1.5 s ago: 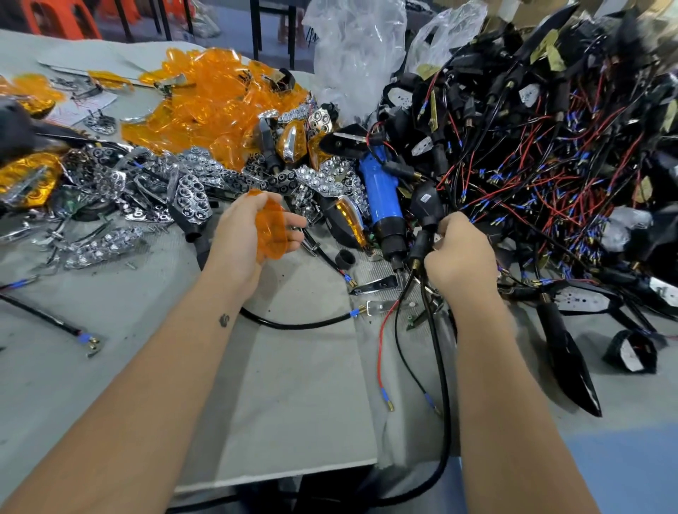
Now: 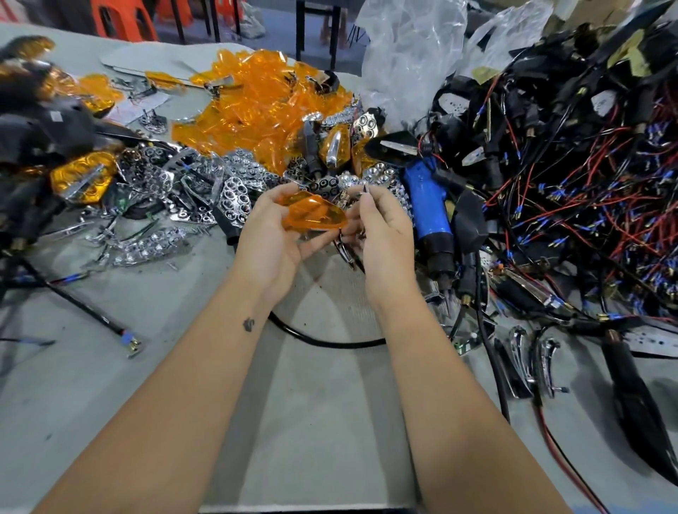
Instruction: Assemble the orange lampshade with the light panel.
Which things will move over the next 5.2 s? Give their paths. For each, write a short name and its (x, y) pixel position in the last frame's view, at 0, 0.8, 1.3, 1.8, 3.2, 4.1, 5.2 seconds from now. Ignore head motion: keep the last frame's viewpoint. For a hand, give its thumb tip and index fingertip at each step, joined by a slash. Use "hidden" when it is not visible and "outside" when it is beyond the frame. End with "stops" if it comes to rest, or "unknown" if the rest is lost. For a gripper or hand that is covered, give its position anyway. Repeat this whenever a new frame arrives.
orange lampshade: (314, 213) (323, 212) (336, 225) (320, 211) (319, 213) (303, 187) (301, 191)
chrome trim strip: (366, 194) (356, 219) (355, 203) (356, 191) (328, 204) (318, 198) (295, 189)
left hand: (292, 209)/(299, 186) (301, 219)/(312, 208) (330, 210)/(326, 206) (326, 221)/(319, 209) (316, 207)/(331, 204) (310, 190)/(306, 182) (310, 191)/(305, 191)
right hand: (363, 198)/(345, 195) (358, 189)/(341, 189) (346, 211)/(348, 195) (354, 202)/(356, 185) (329, 207)/(333, 221) (323, 203)/(341, 178) (314, 201)/(314, 215)

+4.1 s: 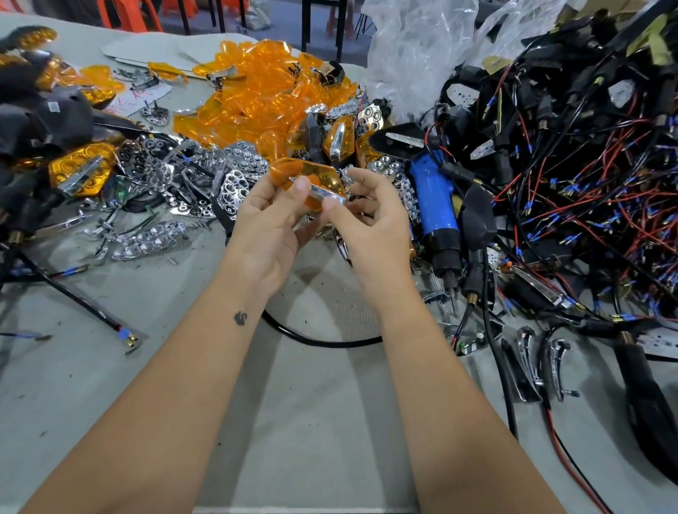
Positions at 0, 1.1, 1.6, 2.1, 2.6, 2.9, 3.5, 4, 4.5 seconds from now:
orange lampshade: (305, 180) (301, 187) (306, 205) (295, 196) (311, 185) (290, 185) (298, 188) (299, 189) (309, 197)
chrome trim strip: (321, 192) (297, 183) (302, 191) (309, 189) (325, 178) (293, 185) (299, 185) (305, 185) (325, 198)
left hand: (312, 183)/(309, 175) (312, 185)/(307, 185) (324, 186)/(320, 194) (312, 180)/(306, 184) (320, 196)/(317, 181) (322, 189)/(317, 192) (323, 192)/(322, 189) (327, 191)/(322, 181) (307, 182)/(321, 184)
right hand: (326, 198)/(345, 171) (316, 195)/(316, 210) (332, 187)/(318, 215) (319, 204)/(318, 185) (342, 201)/(341, 190) (314, 210)/(320, 200) (324, 196)/(324, 203) (330, 194)/(325, 200) (308, 216)/(317, 178)

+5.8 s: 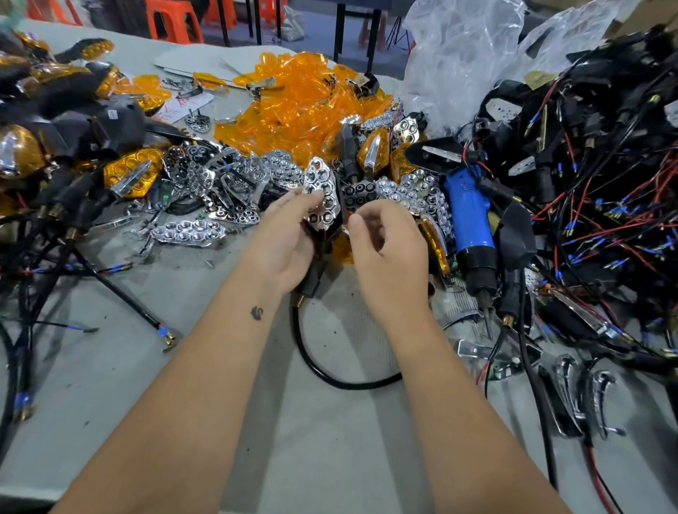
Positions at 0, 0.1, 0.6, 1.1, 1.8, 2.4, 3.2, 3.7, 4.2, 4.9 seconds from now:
orange lampshade: (341, 246) (341, 246) (341, 246) (341, 246) (341, 246) (341, 246) (341, 246) (340, 223) (333, 193) (329, 191)
chrome trim strip: hidden hidden hidden hidden hidden hidden (341, 234) (348, 222) (344, 196) (339, 195)
black lamp housing with chrome light panel and cable: (320, 195) (328, 198) (339, 213) (334, 209) (339, 208) (335, 201) (276, 201) (280, 204) (317, 217) (318, 220)
left hand: (327, 197)/(321, 193) (334, 202)/(333, 192) (339, 201)/(357, 187) (330, 195)/(344, 177) (339, 209)/(353, 178) (332, 204)/(344, 176) (270, 174)/(286, 180) (288, 189)/(292, 188) (320, 186)/(337, 188) (314, 174)/(341, 180)
right hand: (354, 217)/(351, 216) (343, 219)/(346, 213) (355, 178)/(344, 167) (360, 173)/(343, 167) (362, 187)/(350, 169) (338, 196)/(328, 199) (356, 201)/(352, 207) (331, 230)/(341, 203) (333, 206)/(334, 181) (329, 207)/(332, 171)

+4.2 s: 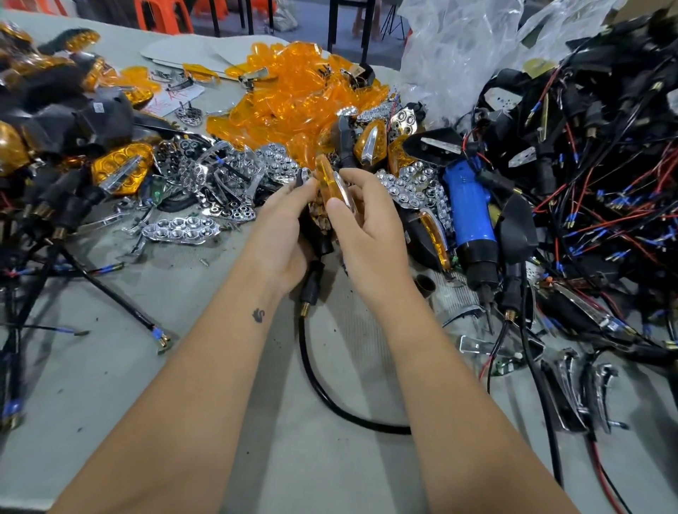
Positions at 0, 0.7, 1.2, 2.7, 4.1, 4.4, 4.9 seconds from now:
orange lampshade: (333, 188) (327, 185) (327, 193) (350, 191) (339, 200) (333, 203) hidden
chrome trim strip: (342, 190) (338, 189) (334, 196) (360, 200) hidden hidden hidden
black lamp housing with chrome light panel and cable: (315, 212) (316, 215) (317, 218) (336, 211) (321, 214) (316, 213) (345, 216)
left hand: (317, 180)/(335, 182) (311, 167)/(339, 173) (318, 176)/(336, 173) (355, 181)/(362, 181) (288, 150)/(334, 187) (281, 154)/(309, 186) (319, 146)/(367, 192)
right hand: (331, 200)/(332, 175) (327, 202)/(330, 164) (324, 208)/(324, 166) (340, 214)/(347, 167) (304, 212)/(342, 243) (305, 213)/(356, 251) (330, 186)/(336, 219)

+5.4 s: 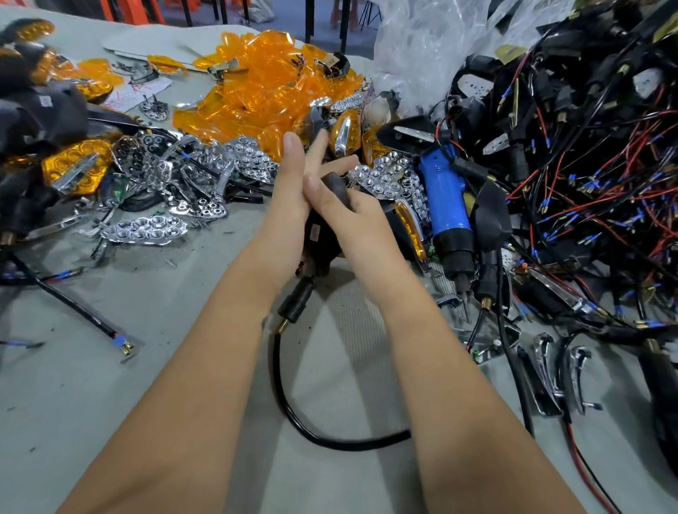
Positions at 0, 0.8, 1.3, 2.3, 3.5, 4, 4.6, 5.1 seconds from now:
orange lampshade: hidden hidden (299, 190) (284, 190) hidden (223, 166) (243, 185) (278, 198)
black lamp housing with chrome light panel and cable: (325, 217) (319, 219) (285, 199) (276, 203) (273, 147) (201, 167) (218, 177) (300, 192)
left hand: (280, 136)/(329, 132) (307, 149)/(301, 209) (246, 154)/(284, 181) (236, 161)/(271, 179) (266, 135)/(287, 137) (192, 144)/(237, 152) (204, 145)/(254, 155) (282, 163)/(313, 169)
right hand: (304, 175)/(305, 212) (300, 184)/(312, 226) (255, 209)/(276, 197) (245, 206)/(294, 194) (296, 179)/(280, 196) (342, 192)/(337, 205) (350, 230)/(338, 235) (344, 200)/(339, 178)

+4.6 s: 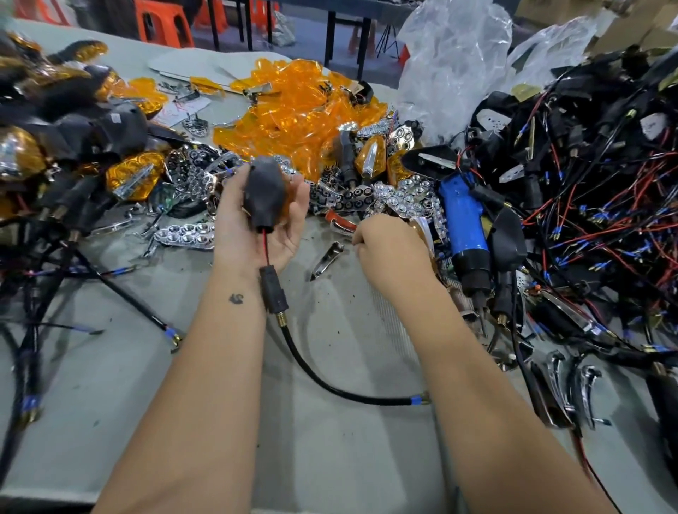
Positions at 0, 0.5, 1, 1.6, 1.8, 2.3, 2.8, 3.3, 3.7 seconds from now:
orange lampshade: (286, 201) (313, 215) (327, 227) (332, 225) (332, 226) (329, 226) (318, 227) (319, 223) (311, 223)
black lamp housing with chrome light panel and cable: (265, 194) (334, 210) (349, 221) (352, 224) (352, 225) (349, 227) (335, 220) (339, 221) (331, 221)
blue electric screwdriver: (464, 226) (464, 226) (464, 226) (464, 226) (464, 226) (464, 226) (464, 226) (459, 203) (458, 200)
left hand: (256, 165)/(298, 176) (320, 184)/(347, 190) (344, 183)/(366, 204) (349, 185)/(370, 203) (350, 185)/(369, 203) (348, 184)/(372, 211) (331, 179)/(361, 206) (332, 180)/(357, 203) (322, 183)/(350, 205)
right hand: (375, 246)/(363, 251) (373, 219)/(372, 200) (380, 205)/(382, 196) (374, 210)/(375, 202) (371, 213)/(372, 203) (372, 216)/(369, 208) (390, 207)/(377, 199) (453, 228)/(481, 197) (447, 224)/(472, 204)

